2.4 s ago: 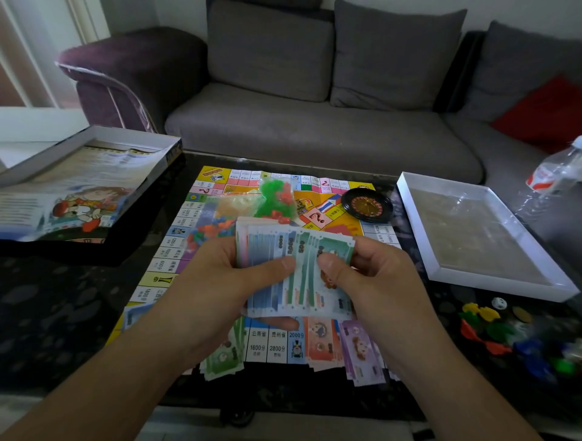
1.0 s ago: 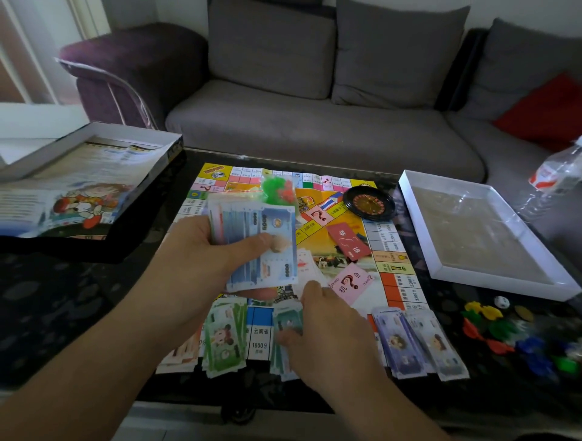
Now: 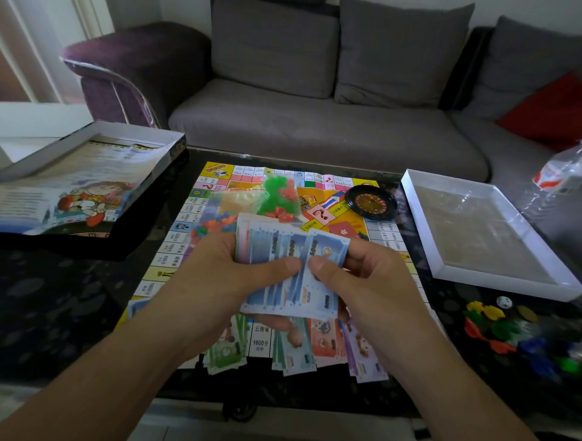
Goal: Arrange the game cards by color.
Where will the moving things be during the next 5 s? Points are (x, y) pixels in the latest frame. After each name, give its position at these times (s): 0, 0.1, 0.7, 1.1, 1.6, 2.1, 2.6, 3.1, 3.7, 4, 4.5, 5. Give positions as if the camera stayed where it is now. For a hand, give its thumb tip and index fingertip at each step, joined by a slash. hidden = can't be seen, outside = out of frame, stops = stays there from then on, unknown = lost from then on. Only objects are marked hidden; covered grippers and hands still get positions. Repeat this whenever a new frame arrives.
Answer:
mixed-color stack of play money: (286, 268) (288, 265) (287, 261) (286, 261) (275, 257) (261, 254) (222, 235) (123, 196) (233, 240) (282, 263) (279, 264) (257, 260)
light blue play money bills: hidden hidden hidden hidden (321, 264) (316, 270) (298, 273) (115, 321) (129, 313) (136, 310) stops
red play money bills: hidden hidden hidden hidden hidden hidden hidden hidden hidden hidden (322, 270) (296, 272)
left hand: (297, 265)/(304, 250) (290, 256)/(300, 249) (283, 251)/(292, 243) (290, 255)/(303, 252) (287, 254)/(300, 250) (292, 265)/(294, 255) (258, 238)/(262, 240) (126, 184)/(147, 182) (247, 239)/(262, 234) (288, 255)/(307, 248) (294, 262)/(307, 259) (291, 269)/(298, 261)
right hand: (316, 261)/(309, 250) (318, 257)/(311, 250) (321, 257)/(313, 247) (319, 259)/(309, 254) (324, 257)/(314, 257) (318, 260)/(307, 251) (309, 259)/(301, 266) (127, 295)/(136, 289) (269, 220)/(262, 240) (303, 244)/(306, 256) (314, 252)/(307, 248) (293, 245)/(282, 267)

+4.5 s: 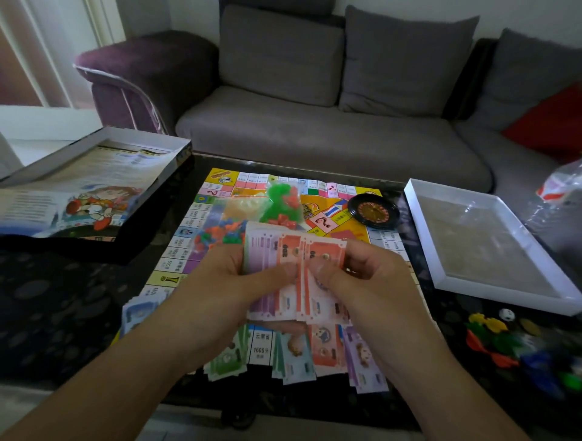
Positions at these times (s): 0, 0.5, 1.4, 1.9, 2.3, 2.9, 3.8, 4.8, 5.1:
mixed-color stack of play money: (280, 273) (259, 269) (257, 261) (288, 280) (292, 279) (289, 279) (265, 268) (268, 270) (265, 263)
red play money bills: (323, 280) (296, 281) (325, 342) (329, 353) stops
purple play money bills: hidden hidden hidden hidden hidden hidden (309, 288) (325, 279) (320, 282)
left hand: (295, 271)/(308, 269) (292, 278)/(299, 270) (268, 255)/(280, 243) (302, 285)/(316, 270) (298, 283)/(314, 273) (296, 278)/(307, 269) (296, 279)/(297, 259) (294, 267)/(314, 257) (285, 266)/(300, 262)
right hand: (315, 261)/(308, 258) (295, 254)/(284, 276) (329, 324)/(342, 342) (318, 271)/(328, 287) (321, 268)/(326, 279) (317, 273)/(309, 261) (315, 274)/(304, 266) (333, 274)/(320, 263) (328, 267)/(317, 263)

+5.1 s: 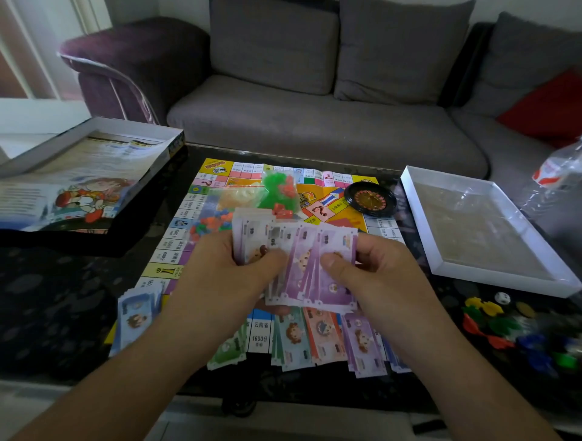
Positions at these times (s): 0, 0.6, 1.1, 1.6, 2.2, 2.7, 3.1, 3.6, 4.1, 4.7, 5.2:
mixed-color stack of play money: (262, 250) (274, 250) (292, 259) (309, 283) (291, 279) (288, 272) (295, 277) (310, 287) (303, 278) (304, 279) (301, 275)
purple play money bills: (318, 267) (390, 253) (364, 345) (367, 351) stops
grey play money bills: hidden hidden hidden (337, 291) (327, 291) (358, 265) (444, 328) hidden hidden hidden hidden
left hand: (283, 253)/(298, 248) (274, 249)/(276, 240) (298, 256)/(303, 242) (315, 270)/(326, 271) (314, 279)/(316, 269) (304, 270)/(306, 266) (312, 275)/(314, 270) (330, 288)/(334, 276) (314, 273)/(324, 268) (314, 272)/(324, 265) (310, 264)/(318, 262)
right hand: (326, 254)/(315, 250) (391, 239)/(383, 253) (359, 330)/(374, 314) (332, 268)/(326, 267) (324, 270)/(317, 265) (367, 259)/(359, 256) (441, 322)/(445, 323) (337, 279)/(343, 290) (327, 268)/(324, 271) (328, 268)/(320, 257) (334, 263)/(328, 268)

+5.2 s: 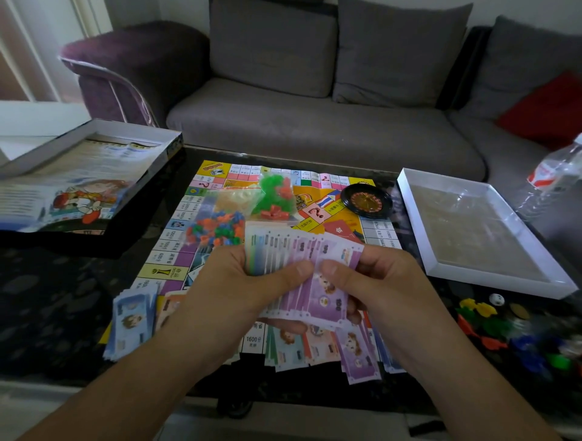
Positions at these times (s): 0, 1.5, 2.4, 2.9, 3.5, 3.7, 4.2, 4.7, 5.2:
mixed-color stack of play money: (293, 275) (276, 267) (279, 272) (280, 273) (299, 282) (289, 281) (280, 272) (293, 273) (300, 274)
purple play money bills: (327, 284) (325, 286) (359, 340) (357, 347) stops
grey play money bills: hidden hidden hidden hidden hidden (329, 286) (324, 285) (375, 276) (435, 330)
left hand: (302, 265)/(310, 263) (307, 275)/(309, 265) (294, 273)/(294, 258) (297, 276)/(297, 260) (304, 279)/(316, 276) (301, 271)/(313, 274) (292, 271)/(301, 288) (303, 268)/(310, 273) (311, 272)/(315, 266)
right hand: (326, 264)/(320, 268) (326, 270)/(316, 264) (355, 328)/(355, 326) (353, 322)/(358, 293) (325, 271)/(317, 272) (332, 270)/(320, 262) (324, 266)/(317, 259) (372, 266)/(367, 268) (436, 318)/(444, 330)

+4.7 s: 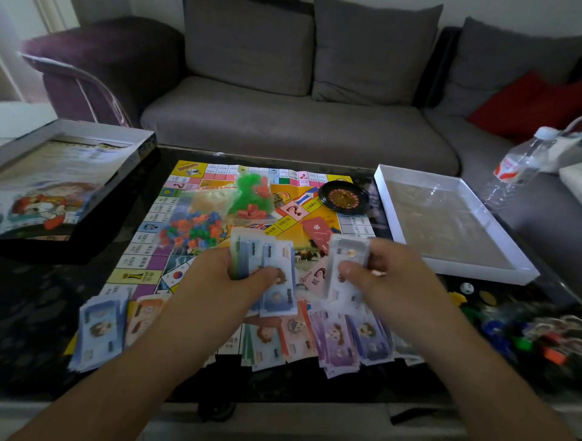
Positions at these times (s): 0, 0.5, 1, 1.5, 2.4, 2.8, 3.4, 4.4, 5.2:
mixed-color stack of play money: (266, 271) (273, 272) (291, 288) (265, 275) (257, 270) (107, 200) (132, 205) (268, 267) (232, 253)
grey play money bills: (346, 271) (409, 321) hidden hidden hidden (402, 315) stops
light blue play money bills: hidden hidden hidden (301, 281) (306, 278) (161, 339) (85, 322) stops
green play money bills: hidden hidden hidden hidden hidden hidden hidden (295, 274) (277, 273)
left hand: (275, 265)/(282, 270) (282, 269)/(287, 264) (299, 279)/(313, 276) (275, 267)/(290, 284) (272, 268)/(281, 286) (117, 179)/(138, 188) (138, 199)/(159, 197) (266, 260)/(289, 268) (251, 257)/(254, 275)
right hand: (344, 261)/(339, 263) (409, 309)/(417, 320) (306, 276)/(300, 276) (310, 272)/(300, 264) (317, 269)/(307, 274) (167, 312)/(168, 291) (202, 259)/(182, 261) (296, 256)/(286, 246) (278, 253)/(269, 253)

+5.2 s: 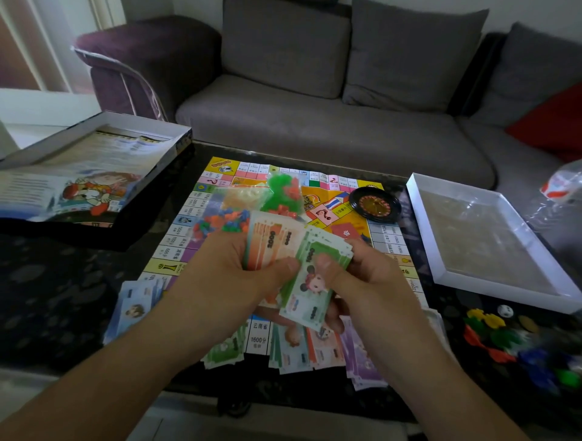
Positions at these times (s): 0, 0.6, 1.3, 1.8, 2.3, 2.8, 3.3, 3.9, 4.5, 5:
mixed-color stack of play money: (273, 255) (201, 219) (279, 259) (287, 259) (268, 256) (262, 253) (261, 254) (174, 213) (224, 237) (284, 259)
green play money bills: (316, 278) (229, 328) (227, 341) stops
orange play money bills: hidden hidden hidden hidden (300, 267) (303, 270) (302, 271) (217, 312) (178, 342) (178, 342)
left hand: (291, 260)/(294, 279) (216, 216)/(230, 217) (285, 262)/(306, 257) (291, 264)/(301, 259) (285, 259)/(297, 257) (287, 258)/(298, 259) (283, 259)/(295, 264) (187, 209)/(201, 203) (235, 240)/(246, 241) (281, 261)/(299, 263)
right hand: (319, 258)/(310, 257) (234, 303)/(235, 285) (295, 252)/(294, 258) (310, 256)/(305, 254) (306, 254)/(298, 250) (311, 257)/(301, 249) (307, 259)/(296, 250) (227, 294)/(224, 269) (251, 259)/(239, 244) (303, 255)/(297, 244)

